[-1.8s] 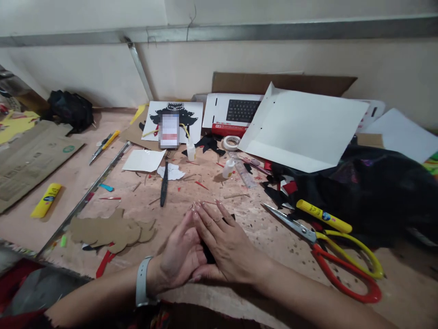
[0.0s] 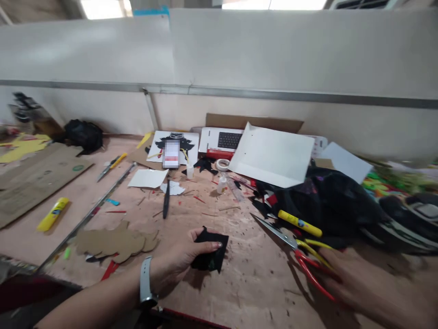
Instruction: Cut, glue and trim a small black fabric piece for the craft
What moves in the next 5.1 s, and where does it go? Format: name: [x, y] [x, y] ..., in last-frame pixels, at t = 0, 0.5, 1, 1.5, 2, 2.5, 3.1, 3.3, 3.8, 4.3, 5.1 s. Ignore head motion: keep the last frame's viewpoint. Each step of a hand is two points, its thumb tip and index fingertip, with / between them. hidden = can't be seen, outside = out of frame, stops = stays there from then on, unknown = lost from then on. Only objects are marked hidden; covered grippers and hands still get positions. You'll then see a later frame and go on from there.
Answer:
large scissors with red and yellow handles: [298, 247] [272, 230] [243, 212] [242, 222] [251, 213] [251, 213] [257, 214] [257, 215] [257, 215] [248, 217] [247, 222]
small black fabric piece with cardboard backing: [211, 251] [213, 243] [216, 250] [214, 251] [215, 241] [219, 233] [222, 229] [222, 231] [222, 230] [206, 208] [224, 235]
left hand: [222, 242]/[218, 236] [224, 243]/[223, 229] [224, 259]/[227, 231] [223, 257]/[226, 226] [222, 251]/[220, 241] [221, 241]/[219, 231] [220, 236]/[221, 240] [223, 238]/[223, 241] [221, 236]/[221, 241] [207, 212]/[207, 213] [209, 239]/[218, 235]

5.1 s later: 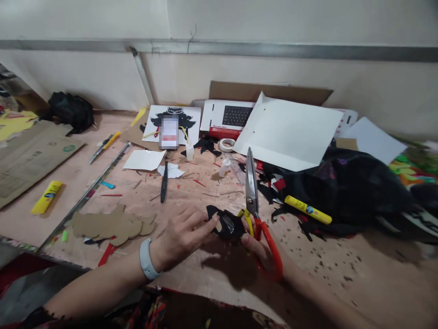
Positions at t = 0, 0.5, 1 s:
large scissors with red and yellow handles: [254, 212] [270, 214] [255, 219]
left hand: [209, 228]/[219, 223] [217, 232]/[225, 223] [221, 224]/[223, 227]
right hand: [234, 233]/[241, 235] [232, 227]/[247, 228] [227, 233]/[237, 233]

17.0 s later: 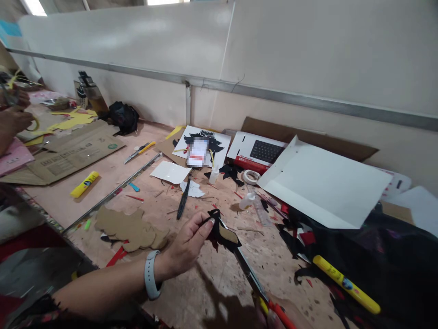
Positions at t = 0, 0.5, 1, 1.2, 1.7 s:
large scissors with red and yellow handles: hidden hidden hidden [297, 263] [288, 255]
small black fabric piece with cardboard backing: [224, 234] [219, 230] [218, 251] [237, 273] [236, 289]
left hand: [213, 221]/[213, 229] [211, 215]/[213, 220] [224, 244]/[220, 247] [235, 279]/[233, 274] [231, 296]/[234, 279]

